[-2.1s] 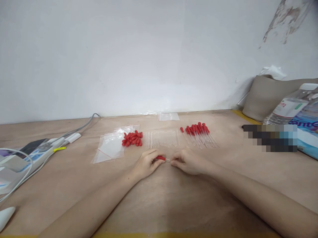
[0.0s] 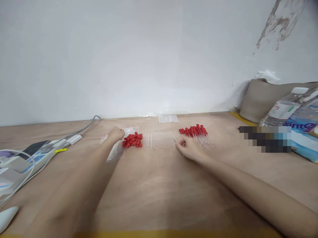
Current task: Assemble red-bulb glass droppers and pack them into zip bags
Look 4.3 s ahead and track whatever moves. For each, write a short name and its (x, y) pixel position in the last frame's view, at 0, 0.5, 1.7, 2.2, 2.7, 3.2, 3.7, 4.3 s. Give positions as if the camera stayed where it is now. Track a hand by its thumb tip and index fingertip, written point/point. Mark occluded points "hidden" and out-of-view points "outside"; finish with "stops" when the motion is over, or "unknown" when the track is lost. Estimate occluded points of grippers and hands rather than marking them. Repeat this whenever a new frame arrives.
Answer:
red rubber bulb: hidden (156, 152) (159, 160) (159, 162) (165, 149) (184, 131) hidden hidden
clear glass dropper tube: (176, 140) (173, 148) (168, 159) (167, 161) (174, 153) hidden hidden hidden
left hand: (124, 129)/(123, 131) (159, 155)/(159, 152) (162, 161)/(164, 162) (162, 164)/(163, 162) (161, 161)/(160, 151) (160, 160)/(160, 159) (162, 163)/(161, 159) (142, 136)/(139, 136)
right hand: (178, 145)/(181, 147) (178, 150)/(176, 150) (174, 158)/(170, 159) (169, 158)/(170, 166) (174, 152)/(177, 156) (185, 133)/(189, 137) (177, 138)/(179, 142) (182, 141)/(184, 144)

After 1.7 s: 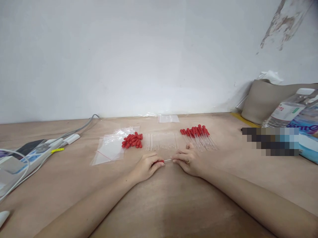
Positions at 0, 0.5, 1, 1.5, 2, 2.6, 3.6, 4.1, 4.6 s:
red rubber bulb: (160, 161) (160, 163) (167, 150) (185, 132) hidden hidden hidden hidden hidden
clear glass dropper tube: (170, 160) (169, 162) (176, 154) hidden hidden hidden hidden hidden hidden
red rubber bulb: hidden hidden hidden hidden hidden hidden (156, 143) (163, 154) (162, 156)
clear glass dropper tube: hidden hidden hidden hidden hidden (181, 136) (178, 150) (172, 152) (171, 157)
left hand: (164, 163)/(165, 164) (164, 165)/(165, 164) (162, 162)/(162, 151) (161, 162)/(161, 160) (163, 164)/(162, 160) (142, 136)/(140, 136) (155, 146)/(153, 145) (162, 158)/(161, 153) (165, 159)/(165, 157)
right hand: (176, 159)/(172, 160) (170, 160)/(172, 168) (177, 153)/(179, 158) (187, 133)/(191, 138) (178, 139)/(181, 142) (184, 142)/(186, 145) (183, 151)/(182, 153) (177, 155)/(174, 155) (175, 159)/(173, 160)

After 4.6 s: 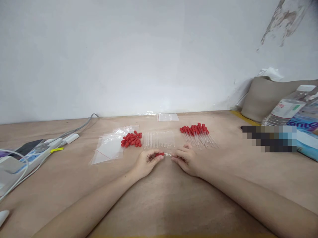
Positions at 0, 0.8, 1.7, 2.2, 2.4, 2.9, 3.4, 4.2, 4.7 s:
red rubber bulb: (160, 154) (162, 161) (193, 129) (192, 128) hidden hidden hidden hidden hidden
clear glass dropper tube: hidden hidden hidden hidden hidden (174, 141) (189, 150) (173, 144) (172, 150)
left hand: (163, 157)/(164, 156) (166, 163)/(167, 162) (161, 159)/(162, 157) (161, 160)/(162, 158) (161, 159)/(162, 158) (141, 128)/(140, 129) unknown
right hand: (174, 158)/(172, 158) (173, 159)/(174, 164) (190, 135)/(195, 140) (189, 133)/(193, 137) (179, 137)/(182, 140) (172, 138)/(175, 141) (186, 143)/(192, 151) (177, 147)/(176, 147) (176, 152)/(174, 152)

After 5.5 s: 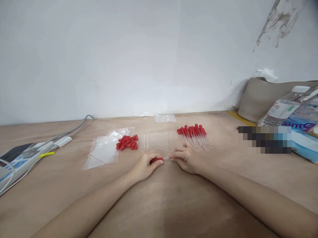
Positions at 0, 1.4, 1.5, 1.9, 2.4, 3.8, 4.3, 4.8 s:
red rubber bulb: (158, 159) (200, 131) (199, 131) hidden hidden hidden hidden hidden
red rubber bulb: hidden hidden hidden hidden hidden (156, 155) (158, 162) (157, 164)
clear glass dropper tube: hidden hidden hidden hidden (169, 141) (167, 156) (168, 161) (167, 163)
left hand: (163, 161)/(164, 162) (159, 159)/(160, 159) (159, 160)/(160, 158) (159, 160)/(160, 159) (136, 133)/(131, 132) (158, 157)/(160, 157) (161, 163)/(163, 166) (162, 165)/(162, 167)
right hand: (173, 157)/(170, 160) (195, 131)/(200, 138) (194, 131)/(200, 136) (174, 137)/(176, 138) (168, 137)/(171, 136) (173, 160)/(168, 158) (173, 161)/(168, 161) (172, 162)/(173, 168)

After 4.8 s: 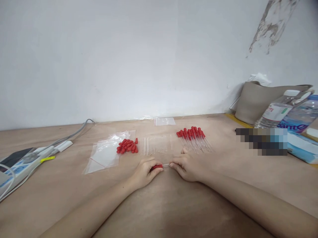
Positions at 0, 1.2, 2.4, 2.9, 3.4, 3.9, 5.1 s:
red rubber bulb: (158, 167) (193, 131) hidden hidden hidden hidden hidden
red rubber bulb: hidden hidden hidden (159, 156) (159, 157) (161, 163) (175, 133)
clear glass dropper tube: hidden hidden (176, 136) (171, 152) (169, 159) (169, 161) (182, 141)
left hand: (162, 167)/(163, 170) (159, 166)/(162, 164) (140, 134)/(135, 134) (159, 158)/(160, 155) (161, 159)/(164, 159) (162, 164)/(164, 166) (159, 163)/(161, 153)
right hand: (173, 164)/(174, 170) (190, 136)/(193, 142) (181, 140)/(182, 141) (177, 156)/(174, 155) (174, 162)/(171, 161) (175, 160)/(172, 163) (181, 142)/(186, 151)

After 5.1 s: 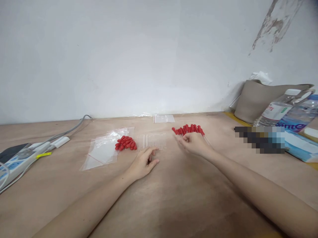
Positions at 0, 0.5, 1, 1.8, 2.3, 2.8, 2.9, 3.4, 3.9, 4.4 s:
red rubber bulb: hidden hidden hidden (127, 137) (123, 127) (157, 154) (156, 153) (156, 153) (158, 160) (156, 163)
clear glass dropper tube: hidden hidden hidden (167, 140) (179, 144) (166, 154) (166, 154) (166, 155) (166, 159) (166, 161)
left hand: (157, 160)/(160, 151) (158, 160)/(159, 158) (157, 160)/(157, 162) (132, 138)/(130, 139) (128, 130)/(126, 128) (157, 155)/(159, 153) (158, 156)/(159, 154) (160, 156)/(159, 154) (161, 162)/(162, 162) (161, 164)/(161, 165)
right hand: (180, 140)/(185, 148) (181, 136)/(183, 139) (168, 139)/(170, 143) (166, 138)/(173, 138) (177, 146)/(180, 149) (171, 156)/(171, 158) (171, 156)/(170, 158) (170, 157)/(170, 158) (170, 159)/(169, 162) (170, 160)/(169, 164)

